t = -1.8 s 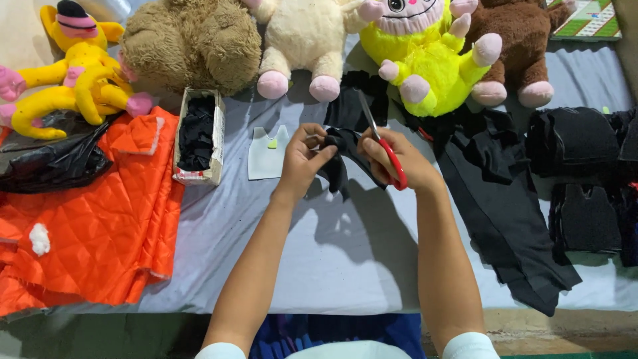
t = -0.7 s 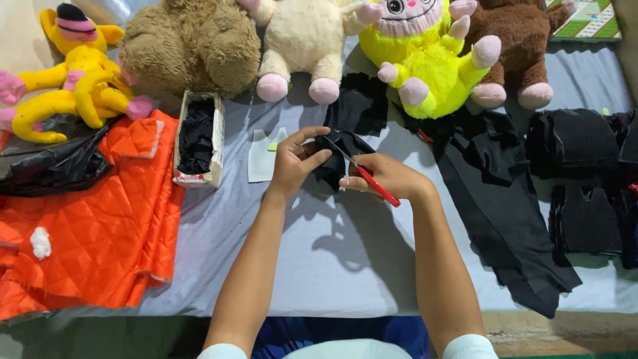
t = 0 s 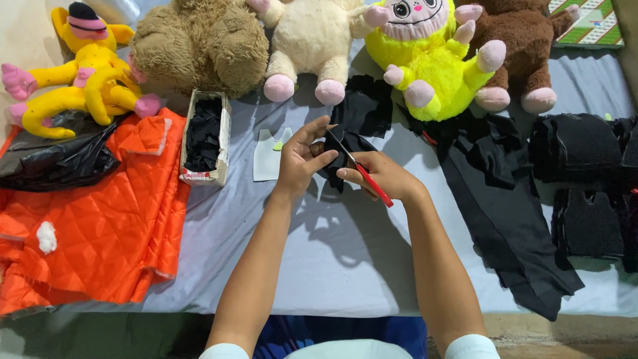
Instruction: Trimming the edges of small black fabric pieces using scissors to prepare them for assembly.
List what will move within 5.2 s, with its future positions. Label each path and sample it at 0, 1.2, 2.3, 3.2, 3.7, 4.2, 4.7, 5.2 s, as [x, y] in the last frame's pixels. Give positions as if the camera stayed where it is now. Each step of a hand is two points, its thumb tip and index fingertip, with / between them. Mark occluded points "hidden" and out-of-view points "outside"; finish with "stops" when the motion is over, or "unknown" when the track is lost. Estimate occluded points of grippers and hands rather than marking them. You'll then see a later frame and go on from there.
red-handled scissors: [361, 170] [359, 168] [355, 167] [346, 171] [349, 168] [350, 169] [353, 168] [362, 173]
small black fabric piece: [332, 145] [327, 147] [324, 147] [321, 148] [320, 150] [318, 154] stops
black fabric scrap strip: [351, 150] [355, 149] [361, 148] [364, 147] [365, 148] [367, 149] [368, 148] [362, 149]
left hand: [336, 152]/[326, 116] [326, 143]/[317, 116] [326, 142]/[315, 114] [321, 140]/[309, 122] [321, 140]/[309, 119] [317, 139]/[307, 118] [313, 139]/[304, 117] [320, 147]/[314, 119]
right hand: [336, 176]/[355, 186] [336, 173]/[350, 184] [334, 171]/[348, 185] [323, 172]/[337, 179] [327, 167]/[342, 184] [328, 167]/[345, 185] [331, 168]/[348, 186] [345, 181]/[358, 193]

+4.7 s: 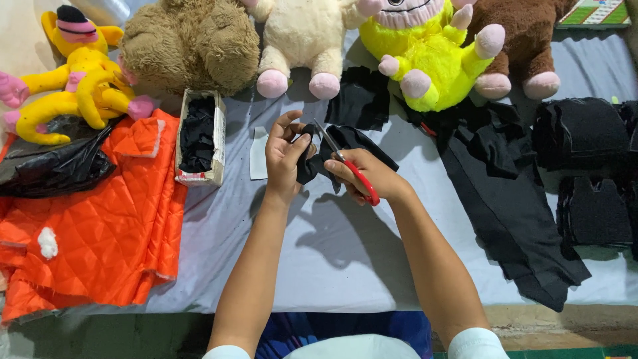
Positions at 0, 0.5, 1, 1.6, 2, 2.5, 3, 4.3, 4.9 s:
red-handled scissors: [348, 164] [358, 168] [355, 166] [357, 168] [358, 169] [381, 147] [397, 133] [375, 141] [381, 135]
small black fabric piece: [307, 155] [309, 152] [309, 155] [306, 153] [303, 150] [351, 138] [381, 128] [336, 139] [341, 146]
left hand: [307, 135]/[297, 112] [315, 142]/[307, 114] [319, 148]/[310, 113] [313, 145]/[309, 113] [307, 148]/[307, 115] [312, 135]/[310, 119] [313, 142]/[312, 140] [329, 135]/[329, 146] [336, 141]/[337, 134]
right hand: [326, 164]/[344, 182] [341, 177]/[355, 189] [335, 173]/[351, 185] [333, 174]/[357, 189] [335, 174]/[362, 190] [361, 152]/[359, 138] [378, 137]/[385, 137] [352, 148]/[352, 142] [358, 139]/[362, 135]

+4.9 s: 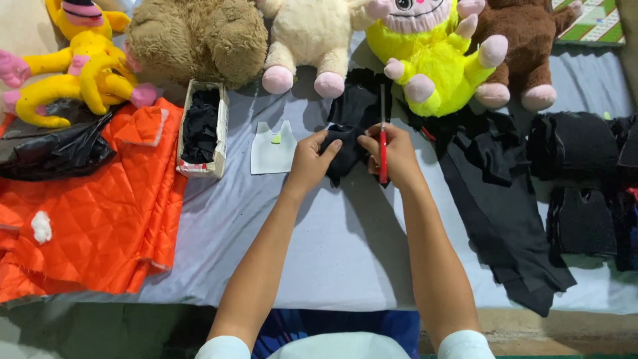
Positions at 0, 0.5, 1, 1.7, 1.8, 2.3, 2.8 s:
red-handled scissors: [383, 138] [422, 125] [388, 146] [393, 152] [389, 142] [404, 139] [395, 126]
small black fabric piece: [344, 146] [366, 90] [363, 97] stops
black fabric scrap strip: [340, 171] [340, 171] [357, 146] [335, 157] [334, 155] [327, 151] [326, 144]
left hand: [339, 141]/[340, 134] [362, 96]/[347, 70] [341, 147]/[331, 131] [302, 122]/[303, 125] [300, 125]/[300, 132] [308, 121]/[302, 149] [305, 122]/[317, 128]
right hand: [360, 140]/[364, 136] [396, 117]/[399, 119] [380, 149]/[382, 135] [379, 174]/[378, 147] [380, 157]/[389, 123] [399, 158]/[412, 132] [392, 141]/[392, 131]

